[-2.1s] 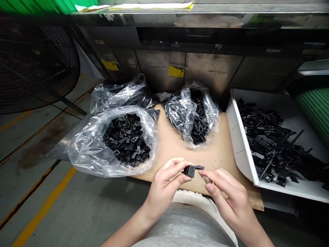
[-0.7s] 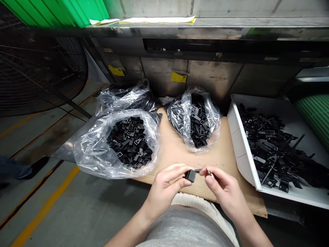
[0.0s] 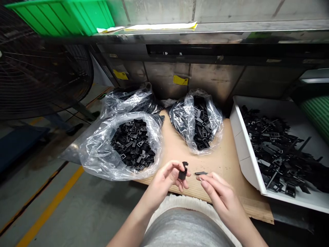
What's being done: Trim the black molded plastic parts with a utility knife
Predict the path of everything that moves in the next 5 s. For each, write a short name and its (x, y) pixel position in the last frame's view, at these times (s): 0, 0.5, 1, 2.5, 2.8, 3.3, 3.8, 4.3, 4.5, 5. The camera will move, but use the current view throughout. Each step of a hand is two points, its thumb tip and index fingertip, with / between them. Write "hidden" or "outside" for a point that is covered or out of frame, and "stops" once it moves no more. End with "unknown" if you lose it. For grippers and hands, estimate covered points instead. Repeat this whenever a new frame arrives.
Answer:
black molded plastic clip: (183, 172) (189, 176) (191, 178) (194, 182) (195, 180) (196, 182) (197, 179) (197, 176) (196, 177) (201, 185)
slim metal utility knife: (202, 180) (202, 179) (205, 186) (210, 175) (210, 184) (208, 188) (211, 178) (204, 179) (202, 179) (217, 177)
left hand: (181, 168)/(186, 169) (189, 177)/(197, 172) (191, 180)/(200, 178) (196, 185)/(204, 182) (188, 180)/(201, 177) (190, 179)/(203, 179) (187, 178)/(198, 173) (189, 182)/(197, 177) (188, 180)/(195, 177) (195, 187)/(204, 183)
right hand: (204, 183)/(196, 182) (205, 184)/(198, 183) (200, 186)/(198, 199) (213, 179)/(204, 175) (213, 186)/(205, 187) (204, 191)/(206, 208) (216, 186)/(205, 174) (209, 184)/(201, 178) (208, 183)/(201, 178) (211, 179)/(204, 177)

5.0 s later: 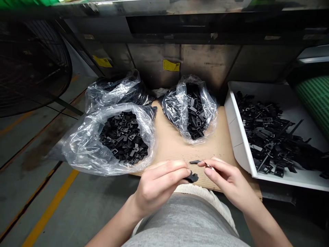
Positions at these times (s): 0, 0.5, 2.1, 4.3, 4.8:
black molded plastic clip: (191, 177) (194, 180) (189, 175) (199, 165) (198, 167)
slim metal utility knife: (209, 167) (208, 169) (220, 184) (222, 177) (221, 179)
right hand: (203, 169)/(196, 167) (197, 170)/(200, 179) (199, 179)/(195, 179) (204, 172)/(201, 168) (204, 173)/(201, 170)

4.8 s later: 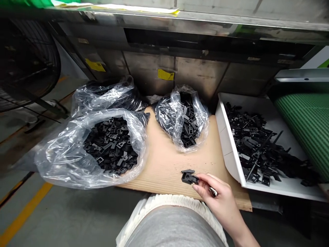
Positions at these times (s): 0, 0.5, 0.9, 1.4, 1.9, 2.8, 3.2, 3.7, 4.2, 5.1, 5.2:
black molded plastic clip: (189, 179) (182, 182) (172, 179) (167, 178) (161, 178) (163, 177) (164, 177) (165, 179) (167, 187) (148, 180) (143, 182)
slim metal utility knife: (212, 191) (209, 191) (204, 185) (189, 182) (187, 188) (185, 186) (178, 182) (196, 171) (190, 189) (169, 185) (161, 185)
right hand: (195, 185)/(193, 182) (188, 187)/(185, 182) (186, 177)/(181, 186) (190, 189)/(179, 178) (184, 190)/(175, 183) (182, 188)/(174, 185) (180, 187)/(171, 183) (190, 177)/(182, 173) (175, 189)/(172, 183) (168, 188)/(160, 180) (161, 189)/(153, 185)

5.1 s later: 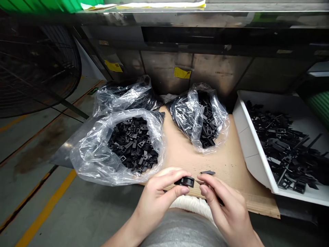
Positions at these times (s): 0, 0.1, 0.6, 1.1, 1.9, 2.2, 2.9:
black molded plastic clip: (186, 182) (180, 183) (151, 175) (177, 183) (238, 191) (228, 186) (215, 182)
slim metal utility knife: (207, 188) (199, 187) (175, 179) (200, 181) (247, 192) (244, 180) (240, 195)
left hand: (189, 189)/(195, 180) (183, 189)/(189, 181) (153, 181)/(159, 172) (181, 189)/(186, 181) (243, 196)/(252, 198) (232, 189)/(240, 191) (212, 189)/(219, 167)
right hand: (205, 191)/(197, 182) (198, 191)/(190, 187) (174, 184)/(166, 180) (200, 188)/(194, 181) (248, 196)/(240, 188) (244, 186)/(235, 177) (222, 191)/(217, 183)

